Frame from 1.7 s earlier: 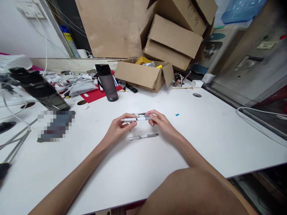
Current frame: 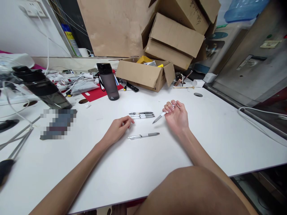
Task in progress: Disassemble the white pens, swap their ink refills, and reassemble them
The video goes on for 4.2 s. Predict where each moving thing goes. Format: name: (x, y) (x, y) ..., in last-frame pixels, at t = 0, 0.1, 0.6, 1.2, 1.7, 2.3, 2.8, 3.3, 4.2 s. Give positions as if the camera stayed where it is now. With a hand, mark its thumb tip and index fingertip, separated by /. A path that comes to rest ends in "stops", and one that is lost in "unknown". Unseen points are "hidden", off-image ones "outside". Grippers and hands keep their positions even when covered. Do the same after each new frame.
white pen with grey grip: (163, 114) (163, 114) (163, 114) (163, 114) (162, 114) (164, 111) (142, 121) (142, 114) (141, 128)
left hand: (132, 120)/(134, 125) (132, 121)/(134, 125) (133, 123)/(136, 127) (133, 124)/(136, 128) (133, 124)/(136, 128) (133, 122)/(137, 123) (139, 123)/(142, 120) (128, 113)/(128, 114) (129, 130)/(128, 131)
right hand: (176, 99)/(176, 108) (176, 100)/(176, 108) (176, 99)/(176, 108) (176, 100)/(177, 107) (175, 101)/(176, 107) (169, 104)/(166, 100) (144, 123)/(143, 121) (156, 110)/(151, 116) (152, 128)/(151, 129)

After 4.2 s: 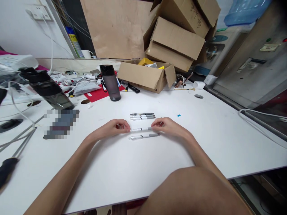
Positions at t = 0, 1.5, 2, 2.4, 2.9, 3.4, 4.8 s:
grey pen grip section: (151, 118) (151, 118) (151, 118) (151, 118) (151, 118) (151, 118) (155, 113)
left hand: (130, 130)/(129, 132) (132, 127)/(133, 129) (133, 141)/(134, 133) (134, 132)/(134, 131) (129, 121)/(129, 121) (129, 123)/(131, 121) (131, 116)/(131, 117)
right hand: (153, 129)/(152, 130) (156, 137)/(154, 133) (156, 136)/(154, 133) (153, 128)/(153, 130) (161, 119)/(158, 118) (159, 120)/(156, 119) (159, 111)/(160, 113)

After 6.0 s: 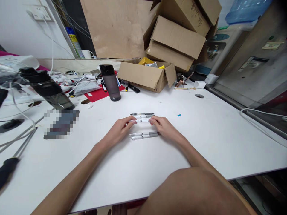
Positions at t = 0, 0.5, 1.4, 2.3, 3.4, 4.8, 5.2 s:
white pen with removable grey grip: (142, 121) (141, 120) (141, 120) (140, 119) (137, 117) stops
grey pen grip section: (152, 121) (150, 120) (153, 119) (154, 117) (165, 108) (162, 115) (160, 113)
left hand: (136, 121)/(138, 125) (134, 119)/(133, 128) (134, 119)/(134, 128) (134, 117)/(135, 128) (132, 116)/(132, 127) stops
right hand: (151, 119)/(153, 127) (151, 119)/(152, 127) (151, 120)/(149, 121) (150, 118)/(149, 117) (162, 106)/(161, 106) (163, 106)/(162, 115) (160, 107)/(159, 111)

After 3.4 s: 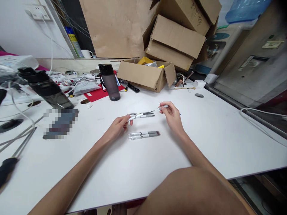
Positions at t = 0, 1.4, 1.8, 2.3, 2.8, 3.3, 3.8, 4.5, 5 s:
grey pen grip section: (164, 107) (162, 115) (159, 112) (160, 114) (162, 111) (167, 114) (167, 114) (163, 111) (163, 110)
thin black ink refill: (150, 112) (151, 111) (148, 107) (149, 109) (150, 104) (154, 105) (154, 105) (150, 107) (150, 107)
left hand: (131, 115)/(132, 126) (130, 115)/(131, 126) (131, 116)/(131, 127) (133, 116)/(133, 127) (133, 116)/(134, 128) (133, 117)/(134, 128) (133, 117)/(134, 128) (133, 117)/(134, 127) (133, 116)/(137, 123)
right hand: (162, 106)/(161, 105) (162, 105)/(161, 115) (159, 106)/(158, 110) (158, 109)/(157, 108) (162, 104)/(161, 110) (167, 101)/(164, 114) (165, 102)/(163, 114) (160, 108)/(160, 107) (159, 108)/(159, 107)

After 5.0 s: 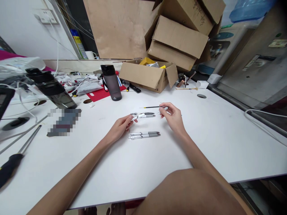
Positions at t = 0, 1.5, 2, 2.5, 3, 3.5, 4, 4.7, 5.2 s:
grey pen grip section: (163, 110) (158, 116) (162, 109) (159, 110) (155, 113) (154, 119) stops
thin black ink refill: (150, 107) (150, 113) (150, 112) (150, 113) hidden hidden hidden hidden hidden
left hand: (134, 116)/(137, 123) (135, 118)/(138, 116) (134, 117)/(137, 114) (135, 117)/(137, 115) (137, 119)/(139, 116) (138, 121)/(141, 119) stops
right hand: (160, 108)/(160, 107) (161, 106)/(154, 113) (160, 109)/(161, 107) (156, 112)/(156, 110) (152, 115)/(153, 113) (153, 113)/(150, 117) (153, 116)/(151, 115) (153, 116)/(151, 115) (155, 113)/(151, 116)

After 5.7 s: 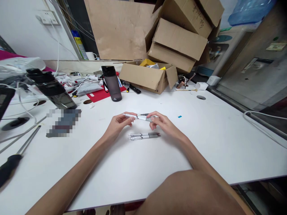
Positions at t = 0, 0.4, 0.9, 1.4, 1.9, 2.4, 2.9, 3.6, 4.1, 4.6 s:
white pen with removable grey grip: (138, 117) (141, 120) (160, 114) (167, 115) (167, 114) (167, 114) (167, 114) (153, 112) (142, 125) (142, 113)
grey pen grip section: (149, 120) (151, 121) (153, 122) (160, 121) (159, 120) (159, 120) (159, 119) hidden hidden (152, 113)
left hand: (135, 117)/(137, 116) (141, 121)/(143, 126) (135, 116)/(140, 121) (134, 118)/(137, 124) (134, 125)/(137, 127) (134, 126)/(138, 127) (134, 126)/(138, 127) (135, 122)/(141, 121) (140, 124)/(142, 125) (131, 114)/(129, 116)
right hand: (151, 118)/(147, 120) (147, 118)/(142, 116) (170, 102)/(168, 104) (179, 102)/(180, 107) (180, 102)/(181, 106) (180, 102)/(180, 106) (183, 102)/(181, 108) (155, 114)/(153, 110) (145, 128)/(145, 124) (157, 112)/(156, 116)

